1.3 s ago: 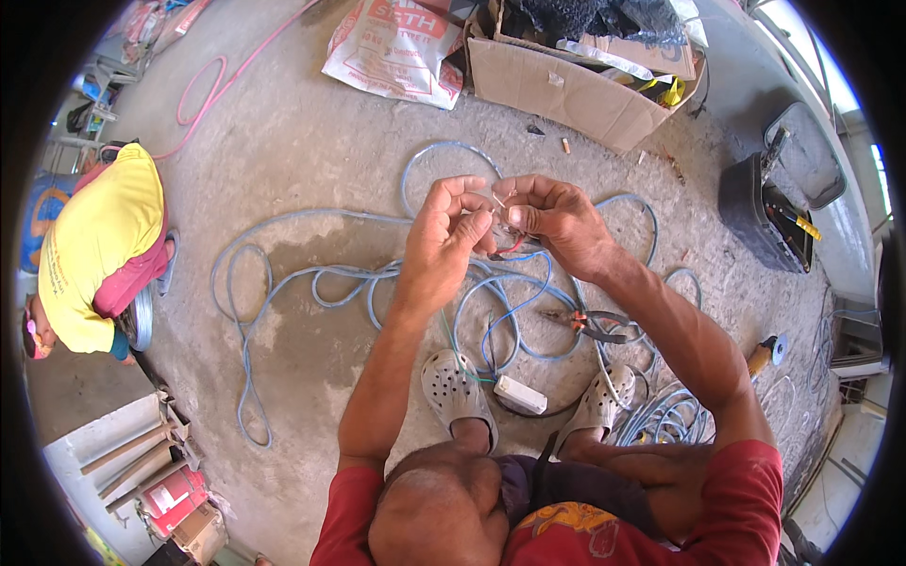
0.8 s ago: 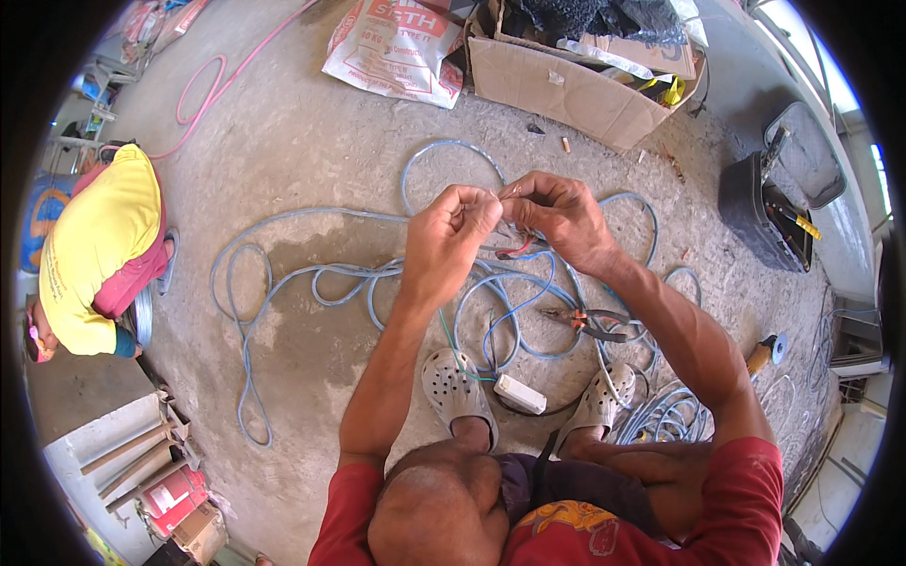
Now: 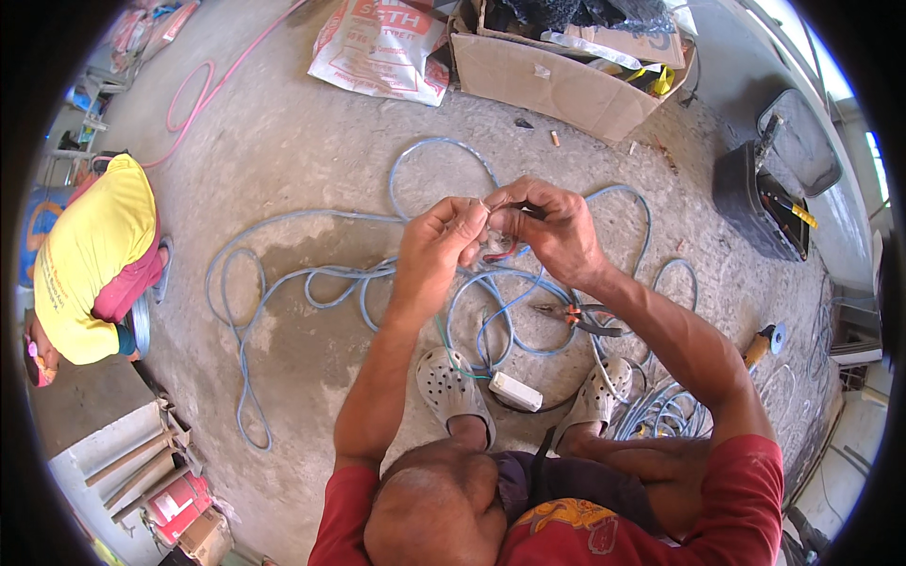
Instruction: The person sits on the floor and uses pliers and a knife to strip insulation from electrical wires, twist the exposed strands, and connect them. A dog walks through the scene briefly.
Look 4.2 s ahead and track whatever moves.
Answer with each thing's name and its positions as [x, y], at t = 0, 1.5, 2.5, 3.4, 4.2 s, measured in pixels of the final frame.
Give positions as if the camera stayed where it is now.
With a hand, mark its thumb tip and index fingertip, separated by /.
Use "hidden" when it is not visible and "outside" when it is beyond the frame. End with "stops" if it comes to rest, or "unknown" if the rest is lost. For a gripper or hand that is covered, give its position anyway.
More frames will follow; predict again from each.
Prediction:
orange and black pliers: [575, 316] [575, 316] [575, 316] [574, 316] [624, 235]
blue electrical cable with bunched multicolored wire ends: [493, 241] [485, 215] [487, 236] [471, 232] [491, 280]
left hand: [481, 211]/[489, 217] [467, 190]/[487, 187] [480, 209]/[483, 204] [450, 205]/[458, 202] [506, 251]/[509, 259]
right hand: [494, 218]/[489, 208] [495, 203]/[494, 203] [489, 223]/[491, 218] [589, 343]/[585, 314] [654, 265]/[627, 235]

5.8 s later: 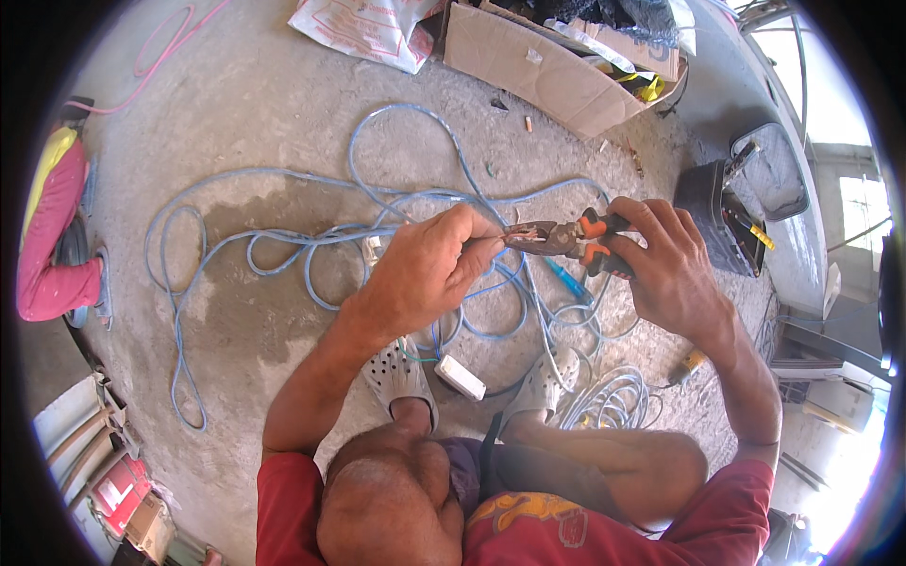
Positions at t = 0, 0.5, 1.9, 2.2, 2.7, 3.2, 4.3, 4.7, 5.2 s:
orange and black pliers: [582, 241] [585, 241] [583, 249] [574, 241] [574, 238] [563, 306] [561, 235] [559, 240] [544, 303]
blue electrical cable with bunched multicolored wire ends: [478, 258] [478, 256] [477, 263] [475, 255] [476, 253] [469, 264] [467, 249] [467, 246] [460, 259]
left hand: [497, 244]/[485, 238] [496, 244]/[483, 242] [491, 231]/[483, 241] [492, 230]/[485, 238] [492, 225]/[481, 231] [472, 239]/[484, 242] [480, 213]/[475, 224] [479, 208]/[471, 216] [474, 226]/[468, 232]
right hand: [625, 266]/[613, 243] [628, 264]/[622, 246] [618, 275]/[597, 239] [604, 269]/[588, 236] [607, 267]/[595, 239] [610, 369]/[562, 356] [595, 264]/[580, 237] [590, 279]/[576, 257] [595, 372]/[549, 346]

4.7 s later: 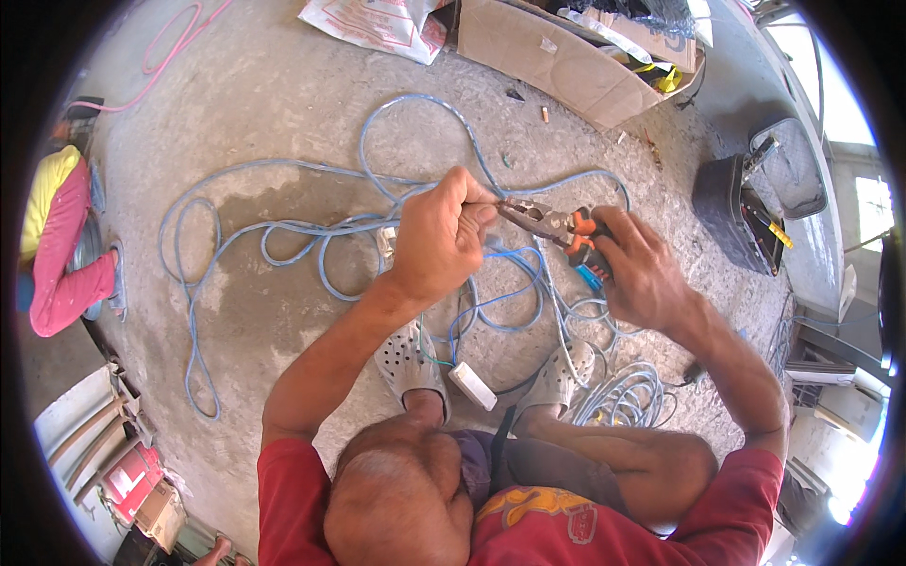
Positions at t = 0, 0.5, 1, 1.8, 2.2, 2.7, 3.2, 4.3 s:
orange and black pliers: [572, 232] [556, 297] [567, 224] [560, 287] [589, 227] [561, 219] [559, 250] [563, 220]
blue electrical cable with bunched multicolored wire ends: [478, 238] [472, 250] [467, 260] [477, 249] [457, 243] [465, 250] [468, 246] [463, 261]
left hand: [490, 199]/[483, 207] [486, 218]/[480, 223] [486, 202]/[488, 215] [496, 210]/[488, 219] [469, 188]/[469, 199] [476, 194]/[478, 206] [477, 194]/[476, 206] [477, 203]/[480, 218]
right hand: [604, 272]/[591, 250] [607, 369]/[561, 341] [594, 256]/[579, 223] [635, 354]/[578, 340] [620, 280]/[598, 235] [599, 248]/[580, 219] [590, 297]/[564, 263] [589, 244]/[580, 216]

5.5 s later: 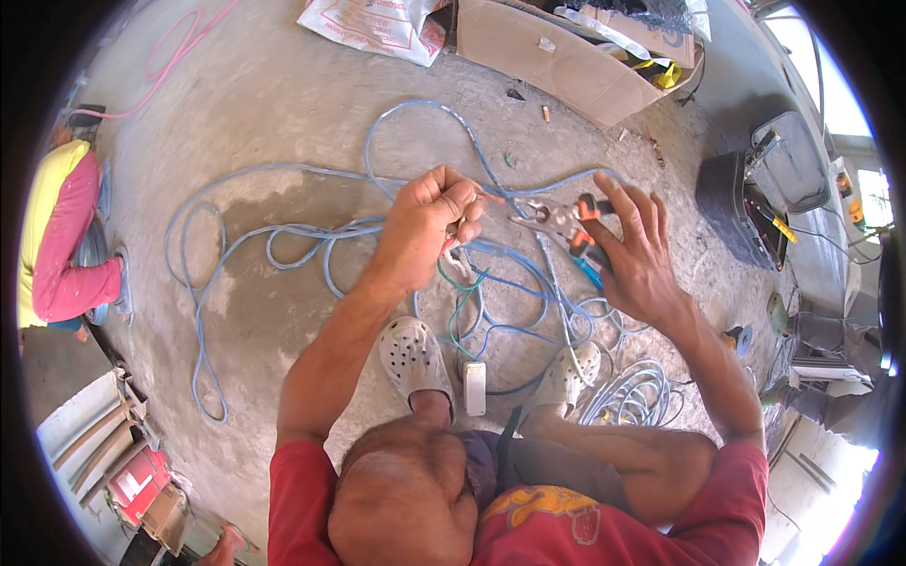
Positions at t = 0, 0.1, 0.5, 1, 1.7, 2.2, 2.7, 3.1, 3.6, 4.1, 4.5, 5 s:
orange and black pliers: [576, 224] [570, 212] [563, 208] [555, 256] [571, 206] [564, 205] [564, 206] [564, 207] [567, 209] [577, 225] [576, 220] [580, 294]
blue electrical cable with bunched multicolored wire ends: [459, 255] [461, 254] [469, 253] [466, 236] [450, 251] [455, 259] [456, 261] [456, 262] [457, 267] [470, 281] stops
left hand: [470, 183]/[470, 200] [474, 182]/[474, 199] [477, 185]/[479, 201] [483, 191]/[473, 195] [463, 182]/[464, 196] [472, 188]/[471, 203] [474, 200]/[468, 209] [474, 201]/[465, 209] [477, 200]/[476, 210] [488, 217]/[485, 226] [487, 208]/[484, 220] [480, 258]/[491, 259]
right hand: [615, 258]/[583, 222] [607, 246]/[578, 211] [593, 237]/[580, 209] [590, 324]/[557, 290] [622, 233]/[599, 201] [605, 222]/[591, 202] [603, 223]/[591, 204] [603, 225]/[591, 208] [604, 226]/[593, 208] [610, 242]/[598, 220] [607, 239]/[598, 217] [628, 344]/[585, 324]

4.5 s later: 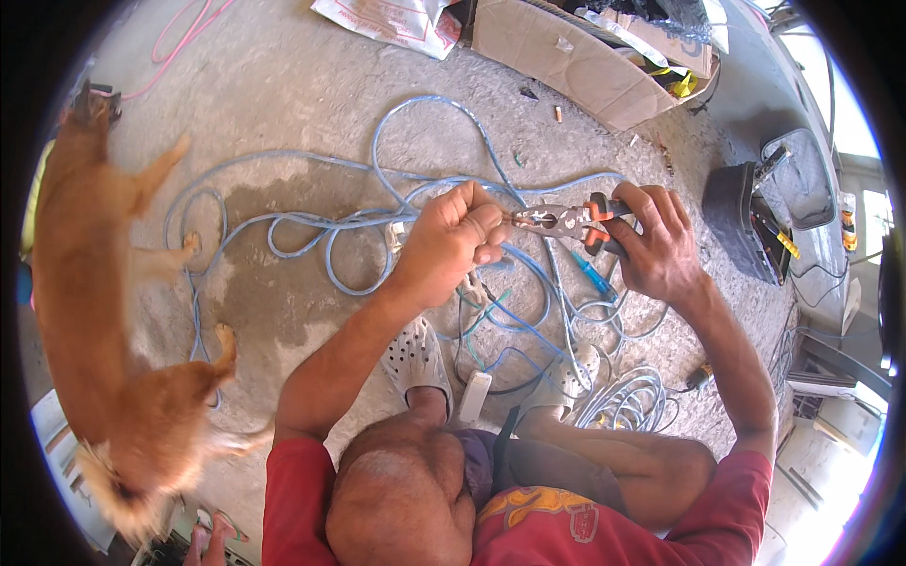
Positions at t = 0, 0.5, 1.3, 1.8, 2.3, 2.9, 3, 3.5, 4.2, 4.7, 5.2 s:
orange and black pliers: [586, 224] [586, 298] [561, 189] stops
blue electrical cable with bunched multicolored wire ends: [474, 277] [476, 279] [484, 226] [490, 214] [505, 217] [496, 211] [497, 211] [483, 213] [529, 213] [528, 216] [538, 213]
left hand: [496, 207]/[493, 218] [486, 256]/[498, 258] [484, 176]/[488, 183] [479, 199]/[473, 201] [498, 214]/[491, 197] [474, 197]/[476, 169] [484, 192]/[488, 166] [480, 169]/[497, 160] [511, 184]/[509, 172] [506, 200]/[512, 192] [520, 203]/[522, 184]
right hand: [615, 244]/[607, 221] [631, 351]/[588, 328] [485, 215]/[492, 202] [529, 224]/[523, 212] [529, 220]/[522, 199] [511, 211]/[501, 195] [512, 204]/[499, 188] [492, 194]/[479, 190] [565, 166]/[518, 185] [518, 203]/[518, 207] [542, 206]/[540, 199]

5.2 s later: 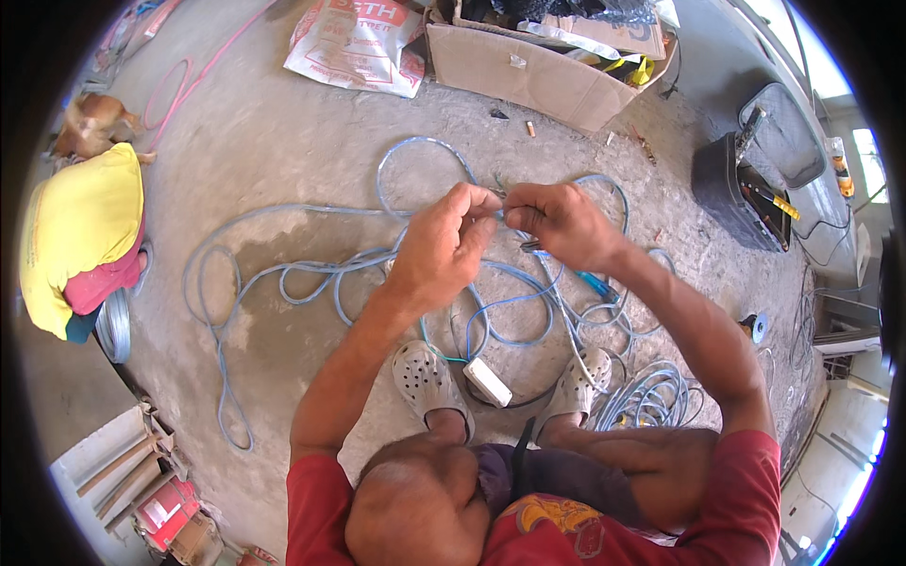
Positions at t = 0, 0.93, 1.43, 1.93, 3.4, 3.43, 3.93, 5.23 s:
blue electrical cable with bunched multicolored wire ends: [510, 231] [529, 252] [528, 261] [510, 302] [513, 245] [515, 251] [547, 241] [525, 326]
left hand: [489, 225]/[488, 207] [498, 251]/[491, 239] [511, 246]/[502, 240] [493, 302]/[496, 296] [514, 257]/[525, 231] [514, 265]/[524, 238] [544, 250]/[537, 245] [515, 340]/[511, 340]
right hand: [513, 224]/[511, 217] [536, 265]/[525, 260] [542, 288]/[518, 272] [522, 314]/[511, 305] [523, 263]/[517, 253] [522, 271]/[517, 260] [563, 272]/[551, 247] [538, 345]/[544, 341]

